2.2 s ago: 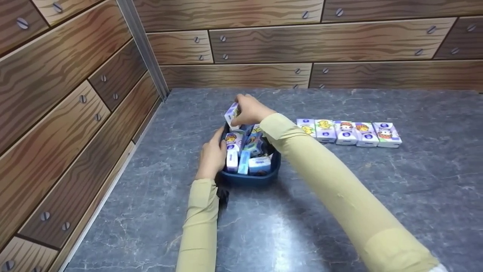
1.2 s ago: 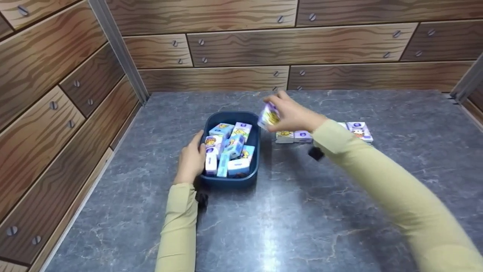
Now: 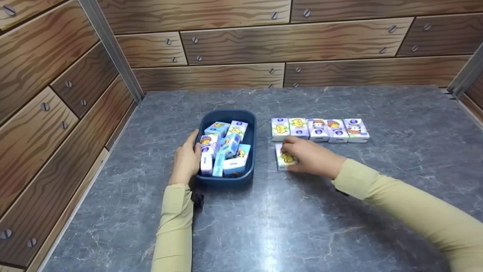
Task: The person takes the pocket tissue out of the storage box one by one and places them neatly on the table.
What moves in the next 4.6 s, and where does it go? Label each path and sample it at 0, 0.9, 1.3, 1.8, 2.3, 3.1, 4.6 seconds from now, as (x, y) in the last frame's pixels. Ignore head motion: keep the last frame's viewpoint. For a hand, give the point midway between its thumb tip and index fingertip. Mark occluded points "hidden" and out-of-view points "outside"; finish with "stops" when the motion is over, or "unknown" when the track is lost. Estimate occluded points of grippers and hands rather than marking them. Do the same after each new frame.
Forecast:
purple tissue pack with cartoon girl: (207, 161) (207, 161) (207, 161) (207, 161) (205, 163) (212, 163) (321, 169)
right hand: (290, 165) (285, 157) (257, 150) (213, 159) (205, 165) (218, 162) (334, 177)

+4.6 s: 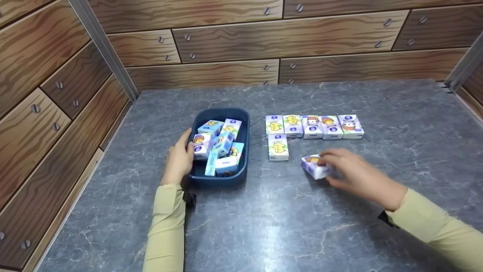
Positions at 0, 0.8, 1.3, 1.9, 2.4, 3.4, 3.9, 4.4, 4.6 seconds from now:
purple tissue pack with cartoon girl: (315, 166) (299, 151) (297, 147) stops
purple tissue pack with cartoon girl: (202, 145) (202, 145) (202, 145) (202, 145) (202, 145) (199, 149) (200, 149) (228, 124) (259, 117)
right hand: (328, 175) (306, 161) (303, 156) (301, 153) (248, 134) (203, 150) (206, 148) (235, 130) (263, 125)

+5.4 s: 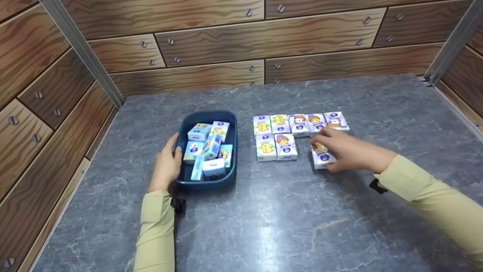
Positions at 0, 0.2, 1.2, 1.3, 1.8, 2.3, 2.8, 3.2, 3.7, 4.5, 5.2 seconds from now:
purple tissue pack with cartoon girl: (322, 155) (321, 157) (304, 145) stops
blue tissue pack: (212, 146) (212, 146) (212, 146) (212, 146) (212, 146) (212, 146) (212, 146) (213, 148) (210, 144) (296, 128) (346, 155)
right hand: (323, 158) (323, 163) (311, 156) (311, 156) (305, 152) (254, 133) (215, 135) (213, 151) (217, 148) (301, 135) (350, 161)

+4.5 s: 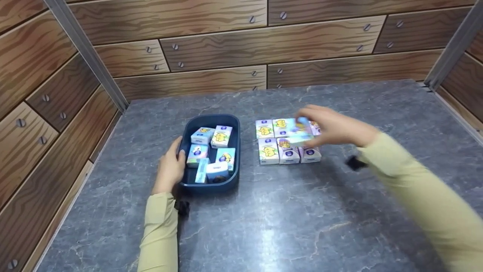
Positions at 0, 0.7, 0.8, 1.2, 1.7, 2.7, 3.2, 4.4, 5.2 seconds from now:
blue tissue pack: (299, 132) (347, 159) (345, 156) (331, 150) stops
blue tissue pack: (217, 172) (217, 172) (217, 172) (217, 172) (217, 172) (217, 172) (217, 172) (215, 169) (292, 133)
right hand: (304, 139) (352, 165) (350, 163) (337, 160) (332, 157) (318, 143) (264, 139) (220, 175) (295, 134)

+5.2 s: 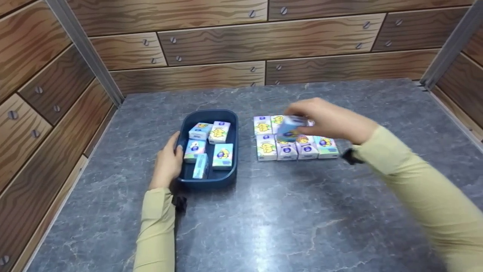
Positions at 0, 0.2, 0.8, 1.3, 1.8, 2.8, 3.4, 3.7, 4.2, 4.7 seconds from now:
blue tissue pack: (291, 128) (326, 128) (366, 155) (366, 166) (348, 148) stops
right hand: (294, 130) (330, 130) (371, 159) (374, 178) (354, 160) (348, 154) (348, 154) (344, 149) (293, 123) (228, 126)

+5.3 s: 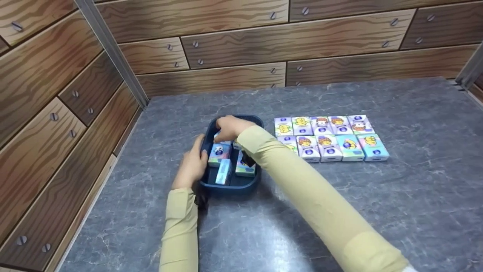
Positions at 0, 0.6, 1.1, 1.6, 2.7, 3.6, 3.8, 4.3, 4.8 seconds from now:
blue tissue pack with yellow cartoon: (223, 137) (220, 139) (221, 140) (223, 134) (305, 178) (299, 184) (300, 183) (294, 175) (292, 171)
right hand: (223, 140) (228, 143) (230, 144) (229, 138) (301, 182) (301, 194) (307, 197) (302, 187) (300, 183)

